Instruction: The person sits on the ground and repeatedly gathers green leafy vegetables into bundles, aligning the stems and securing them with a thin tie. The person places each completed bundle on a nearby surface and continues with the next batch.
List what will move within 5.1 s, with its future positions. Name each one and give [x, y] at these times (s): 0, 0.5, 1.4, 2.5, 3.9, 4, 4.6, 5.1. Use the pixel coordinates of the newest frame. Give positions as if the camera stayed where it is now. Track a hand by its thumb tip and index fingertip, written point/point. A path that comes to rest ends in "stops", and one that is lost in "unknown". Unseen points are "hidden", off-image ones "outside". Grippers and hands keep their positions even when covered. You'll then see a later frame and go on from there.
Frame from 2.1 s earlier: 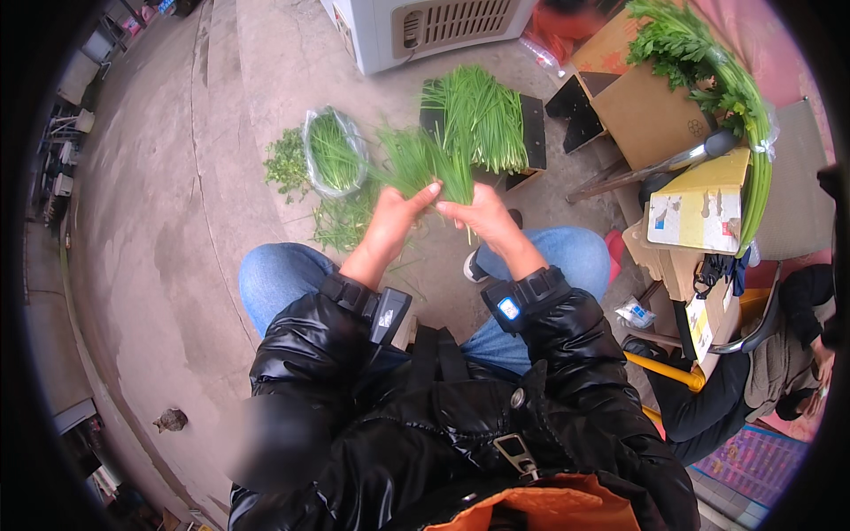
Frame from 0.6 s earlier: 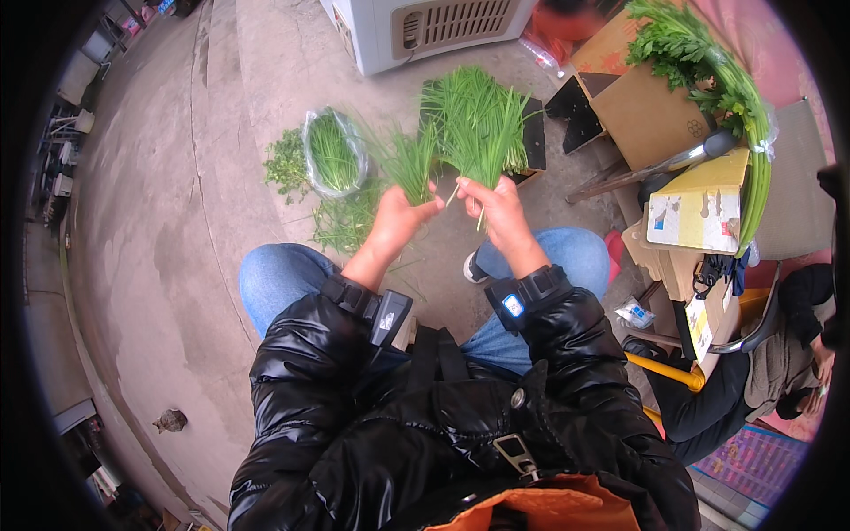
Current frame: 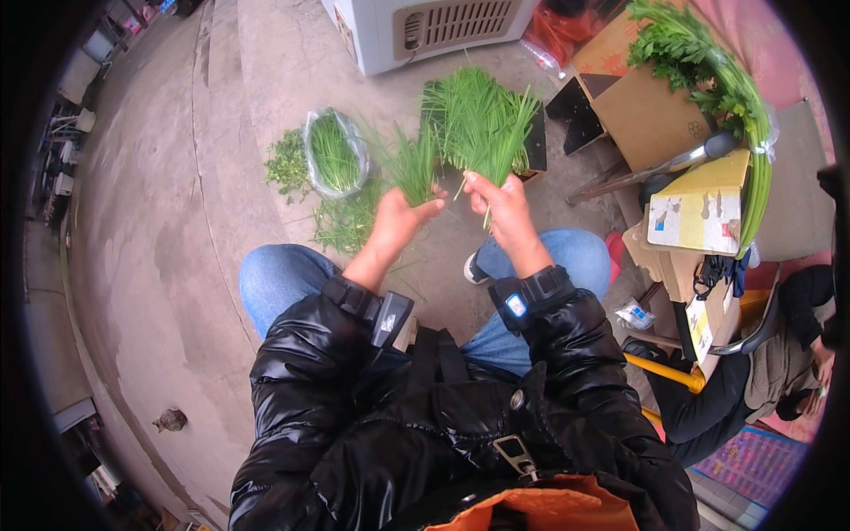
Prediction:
small bunch of green chives: [414, 169] [417, 169] [415, 166] [409, 165] [396, 164] [405, 164] [414, 168] [413, 168]
thick bunch of green chives: [495, 150] [470, 160] [459, 171] [453, 173] [461, 165] stops
left hand: [441, 205]/[437, 195] [444, 204]/[443, 197] [437, 194]/[441, 192] [436, 194]/[436, 191] [429, 187]/[426, 180] [434, 192]/[433, 188] [439, 196]/[439, 186] [441, 197]/[441, 187]
right hand: [471, 176]/[468, 177] [457, 185]/[455, 188] [446, 204]/[443, 201] [440, 204]/[440, 201] [446, 199]/[448, 197] [444, 201]/[445, 198] [450, 195]/[444, 195] [449, 194]/[445, 191]

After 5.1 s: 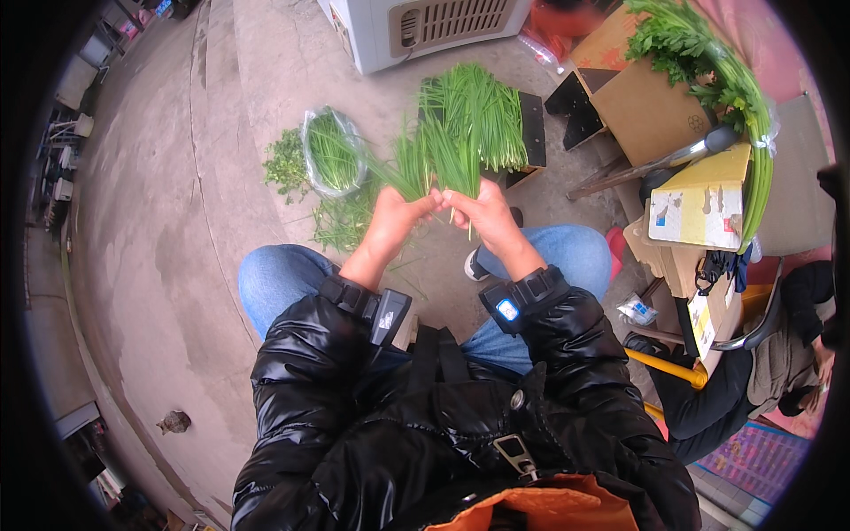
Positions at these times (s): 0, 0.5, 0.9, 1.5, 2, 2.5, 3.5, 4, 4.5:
small bunch of green chives: [410, 166] [409, 167] [409, 168] [391, 161] [417, 171] [412, 168] [335, 181] [392, 173] [376, 173]
thick bunch of green chives: [458, 163] [462, 159] [485, 152] [490, 148] [471, 155] [462, 161] [455, 155] [424, 191] [416, 184]
left hand: [439, 194]/[439, 185] [433, 196]/[435, 176] [430, 201]/[434, 178] [419, 188]/[420, 178] [431, 198]/[435, 193] [432, 197]/[434, 192] [362, 192]/[364, 188] [418, 204]/[413, 205] [406, 208]/[395, 218]
right hand: [447, 192]/[443, 188] [450, 188]/[448, 185] [466, 175]/[464, 175] [470, 174]/[467, 170] [453, 184]/[451, 183] [445, 196]/[444, 192] [439, 198]/[438, 199] [417, 244]/[410, 235] [396, 231]/[387, 227]

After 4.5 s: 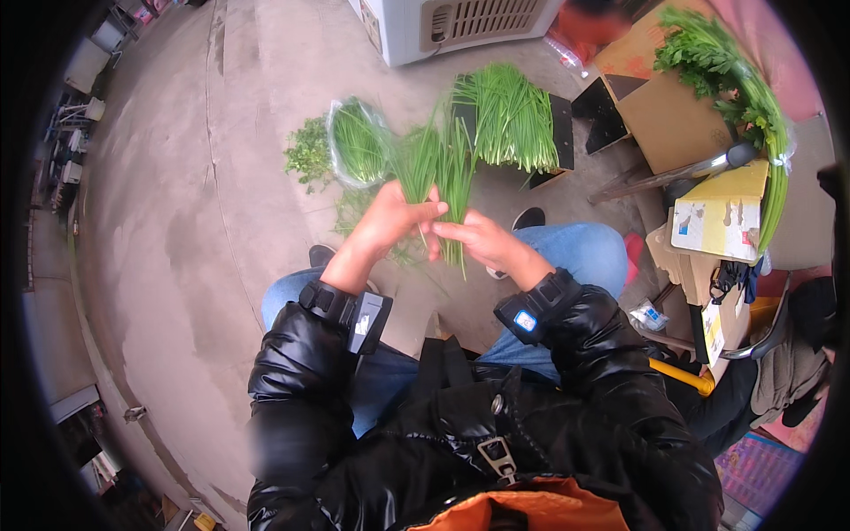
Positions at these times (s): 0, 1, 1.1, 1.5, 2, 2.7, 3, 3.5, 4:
small bunch of green chives: [417, 166] [408, 131] [406, 133] [406, 128] [418, 120] [413, 126] [430, 127] [436, 134] [436, 132]
thick bunch of green chives: [456, 179] [486, 108] [479, 112] [494, 99] [461, 132] [482, 112] [485, 112] [510, 103] [489, 107]
left hand: [446, 203]/[435, 213] [429, 129]/[451, 118] [427, 133]/[447, 126] [428, 132]/[449, 128] [435, 136]/[449, 136] [451, 152]/[453, 150] [454, 158]/[453, 163] stops
right hand: [434, 226]/[424, 222] [439, 130]/[438, 130] [436, 133]/[434, 136] [463, 135]/[467, 136] [447, 174]/[450, 170] [461, 150]/[459, 147] [464, 146]/[464, 153] [487, 131]/[485, 140] [472, 144]/[470, 147]

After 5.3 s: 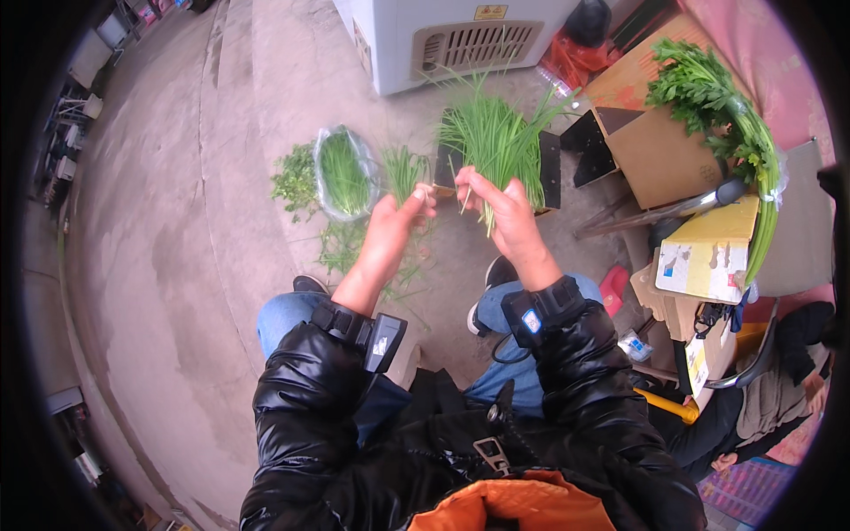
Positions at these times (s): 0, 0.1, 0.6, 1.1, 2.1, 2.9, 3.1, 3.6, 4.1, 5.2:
small bunch of green chives: [402, 175] [397, 170] [403, 169] [394, 170] [386, 175] [395, 176] [406, 178] [402, 181] [408, 178] [418, 184]
thick bunch of green chives: [497, 154] [480, 154] [455, 172] [456, 172] [445, 187] [491, 163] [485, 163] [520, 158] [478, 160] [475, 158]
left hand: [422, 191]/[430, 194] [414, 185]/[428, 183] [420, 186]/[431, 179] [429, 200]/[427, 194] [414, 186]/[419, 171] [429, 196]/[428, 189] [440, 205]/[438, 202] [434, 211]/[431, 212] [441, 209]/[441, 204] [438, 208]/[441, 212]
right hand: [471, 178]/[464, 175] [459, 187]/[453, 180] [436, 209]/[430, 185] [439, 210]/[437, 206] [428, 227]/[421, 212] [466, 191]/[464, 195] [461, 193]/[460, 201] [493, 169]/[488, 174] [455, 194]/[453, 197] [450, 196]/[447, 194]

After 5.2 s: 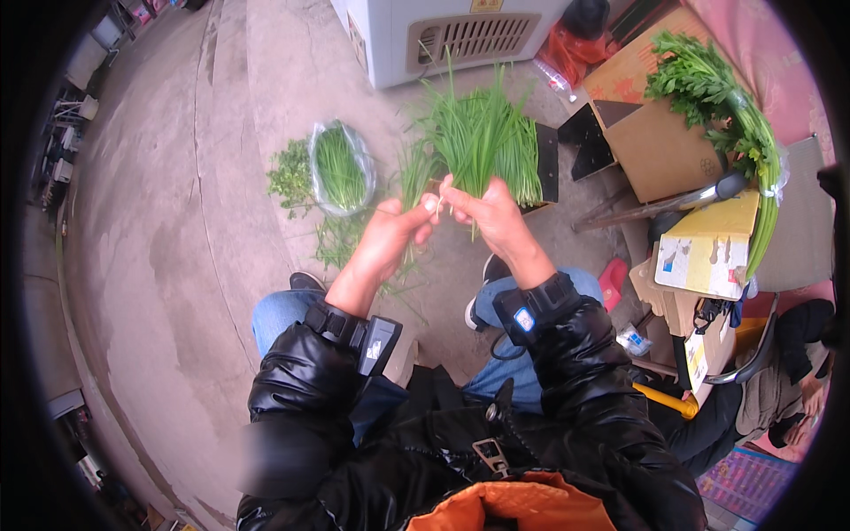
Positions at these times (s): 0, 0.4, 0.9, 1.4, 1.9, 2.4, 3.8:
small bunch of green chives: [413, 178] [408, 177] [419, 179] [401, 171] stops
thick bunch of green chives: [471, 151] [475, 149] [514, 148] [449, 171] [455, 165] [455, 163] [474, 154]
left hand: [434, 202]/[437, 206] [433, 202]/[436, 205] [435, 206]/[431, 205] [406, 178]/[433, 186] [427, 198]/[430, 192] [424, 197]/[428, 187] [435, 203]/[432, 206]
right hand: [446, 191]/[443, 188] [446, 192]/[443, 187] [483, 164]/[478, 162] [433, 208]/[432, 203] [435, 208]/[427, 190] [439, 204]/[436, 196] [451, 186]/[451, 190]

